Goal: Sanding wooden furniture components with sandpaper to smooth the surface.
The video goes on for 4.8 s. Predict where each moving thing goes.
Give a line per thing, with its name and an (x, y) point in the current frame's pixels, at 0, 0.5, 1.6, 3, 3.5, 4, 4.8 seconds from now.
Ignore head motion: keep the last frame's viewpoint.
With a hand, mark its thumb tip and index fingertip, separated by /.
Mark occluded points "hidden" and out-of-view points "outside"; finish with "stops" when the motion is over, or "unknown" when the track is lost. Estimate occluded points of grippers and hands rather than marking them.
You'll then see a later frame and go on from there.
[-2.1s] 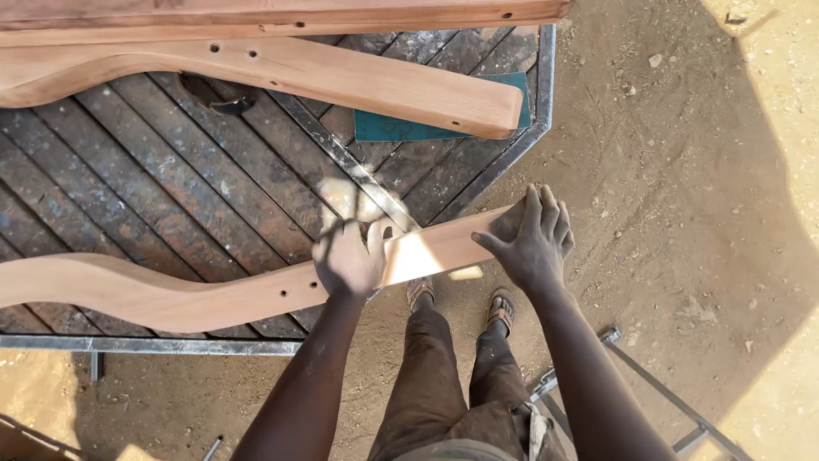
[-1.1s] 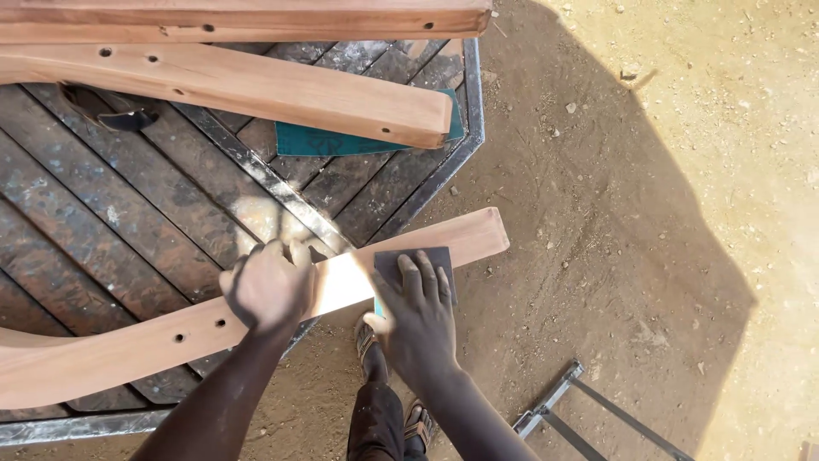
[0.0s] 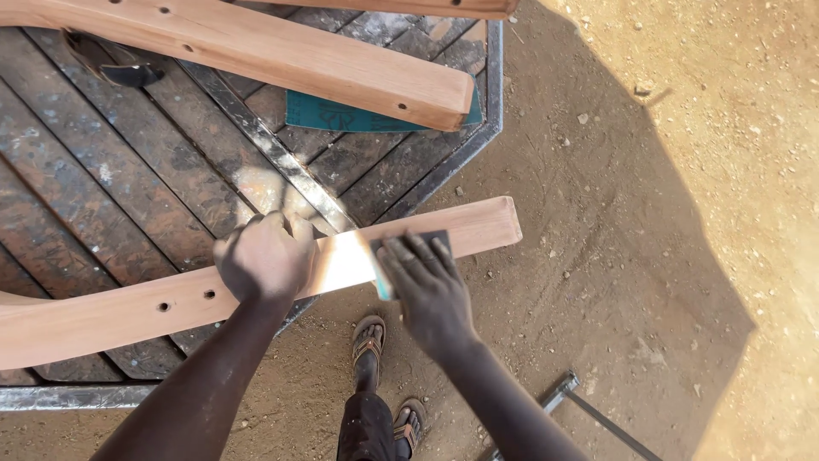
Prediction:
folded gray and teal sandpaper: (412, 260) (445, 250) (516, 236) (512, 240) (470, 264) (502, 258) (500, 261)
right hand: (400, 282)/(378, 254) (431, 269)/(414, 239) (509, 255)/(503, 209) (509, 261)/(506, 217) (454, 292)/(443, 241) (503, 279)/(502, 231) (502, 280)/(494, 234)

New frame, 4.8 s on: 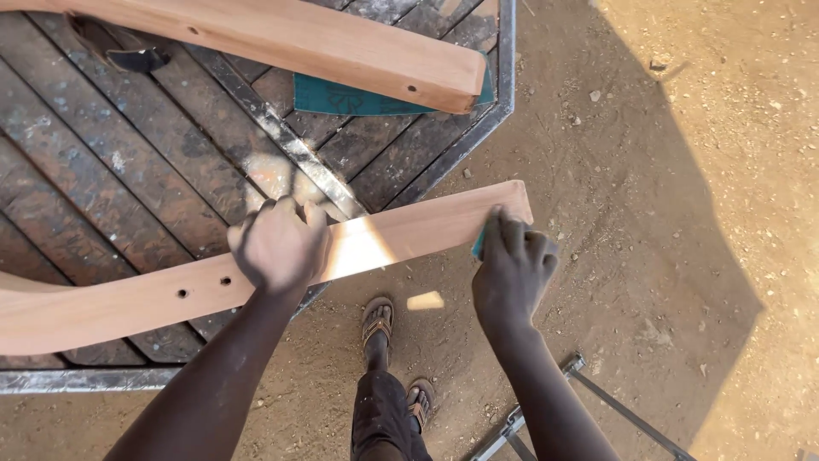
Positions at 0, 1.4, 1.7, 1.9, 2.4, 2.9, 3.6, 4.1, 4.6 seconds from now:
folded gray and teal sandpaper: (499, 239) (522, 246) (411, 258) (493, 228) (452, 240) (383, 246) (485, 233) (425, 246) (357, 260)
left hand: (308, 204)/(301, 230) (300, 205)/(289, 229) (300, 204)/(290, 231) (301, 203)/(291, 229) (289, 195)/(286, 216) (285, 195)/(285, 217) (127, 256)/(121, 272) (137, 252)/(126, 276) (137, 256)/(128, 270)
right hand: (502, 259)/(494, 213) (518, 260)/(511, 218) (404, 287)/(387, 263) (454, 244)/(462, 204) (410, 259)/(407, 220) (357, 275)/(354, 245) (451, 222)/(452, 197) (393, 257)/(388, 220) (323, 274)/(323, 238)

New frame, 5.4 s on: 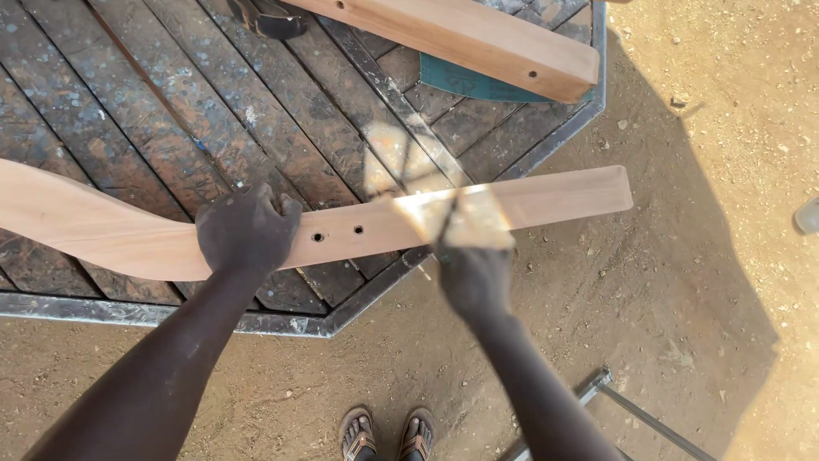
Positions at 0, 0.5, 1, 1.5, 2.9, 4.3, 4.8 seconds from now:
folded gray and teal sandpaper: (477, 223) (401, 227) (450, 239) (470, 233) (432, 276) (433, 242) (465, 230)
left hand: (281, 194)/(268, 219) (282, 196)/(267, 218) (281, 194)/(266, 217) (277, 200)/(269, 218) (281, 195)/(266, 213) (386, 191)/(362, 199) (388, 185)/(372, 186)
right hand: (446, 237)/(439, 233) (353, 267)/(343, 238) (416, 272)/(397, 243) (444, 266)/(423, 239) (449, 272)/(473, 262) (464, 242)/(477, 245) (503, 210)/(494, 221)

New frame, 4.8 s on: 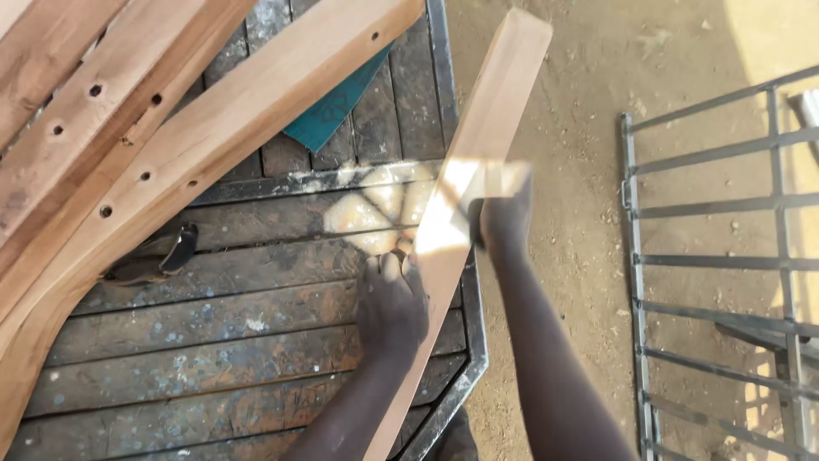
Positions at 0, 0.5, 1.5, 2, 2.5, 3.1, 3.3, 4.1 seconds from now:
curved wooden chair leg with drilled holes: (427, 314) (431, 302) (434, 304) (433, 299) (439, 298) (437, 303) (436, 298) (434, 309)
folded gray and teal sandpaper: (486, 211) (481, 242) (503, 163) (510, 132) (476, 225) (485, 207) (484, 227) (466, 223)
right hand: (493, 167)/(496, 180) (488, 197)/(497, 215) (519, 117)/(523, 134) (524, 79)/(535, 101) (487, 189)/(506, 198) (492, 172)/(507, 181) (490, 179)/(502, 196) (476, 182)/(519, 170)

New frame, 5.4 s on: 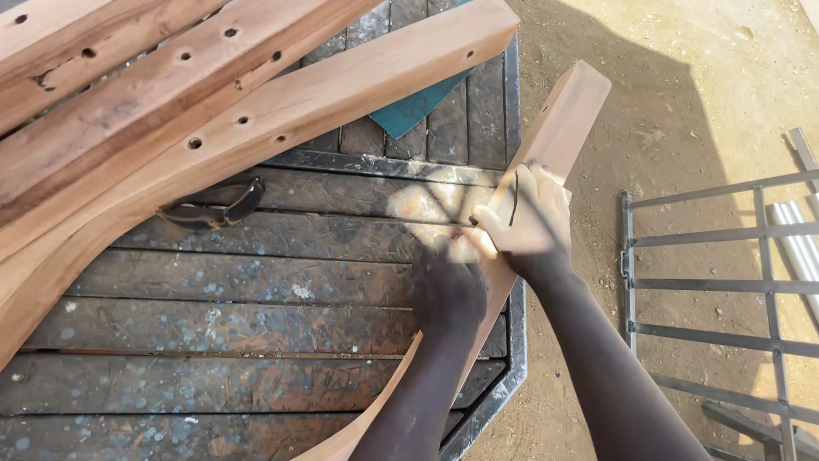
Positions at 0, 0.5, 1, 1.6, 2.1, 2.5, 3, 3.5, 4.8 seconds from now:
curved wooden chair leg with drilled holes: (486, 301) (475, 308) (475, 308) (472, 307) (464, 307) (457, 309) (453, 312) (463, 305) (456, 304)
folded gray and teal sandpaper: (527, 205) (529, 215) (547, 218) (525, 221) (510, 248) (513, 250) (505, 277) (526, 232) (506, 272)
left hand: (466, 242)/(455, 248) (457, 317)/(433, 321) (444, 320)/(425, 325) (440, 321)/(422, 327) (443, 313)/(420, 318) stops
right hand: (470, 206)/(517, 163) (500, 205)/(512, 198) (533, 195)/(528, 201) (518, 231)/(510, 199) (483, 253)/(484, 241) (484, 273)/(489, 249) (482, 303)/(480, 253) (506, 242)/(506, 216) (493, 297)/(486, 251)

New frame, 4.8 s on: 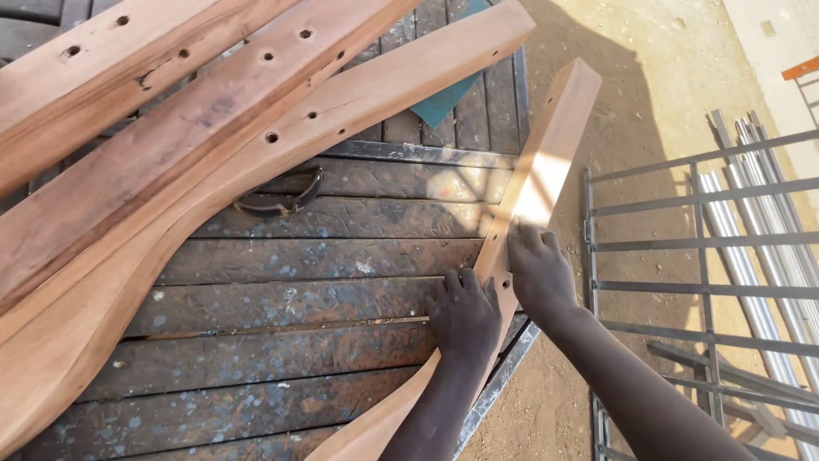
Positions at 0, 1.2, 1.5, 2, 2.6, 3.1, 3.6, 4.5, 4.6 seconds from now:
curved wooden chair leg with drilled holes: (502, 271) (506, 264) (502, 279) (491, 340) (491, 328) (494, 320) (491, 325) (486, 355) (488, 353)
folded gray and teal sandpaper: (531, 243) (542, 179) (530, 212) (530, 321) (540, 246) (527, 296) (532, 289) (544, 287) (546, 271)
left hand: (491, 281)/(467, 282) (527, 320)/(484, 259) (499, 337)/(484, 277) (494, 349)/(475, 317) (507, 352)/(483, 301) (505, 345)/(480, 303) (509, 350)/(480, 302) (498, 375)/(473, 319) (493, 360)/(474, 320)
right hand: (520, 264)/(514, 227) (520, 189)/(527, 151) (507, 225)/(508, 188) (497, 336)/(506, 299) (529, 261)/(523, 228) (514, 329)/(493, 287) (529, 328)/(502, 298) (534, 308)/(522, 267) (541, 287)/(531, 247)

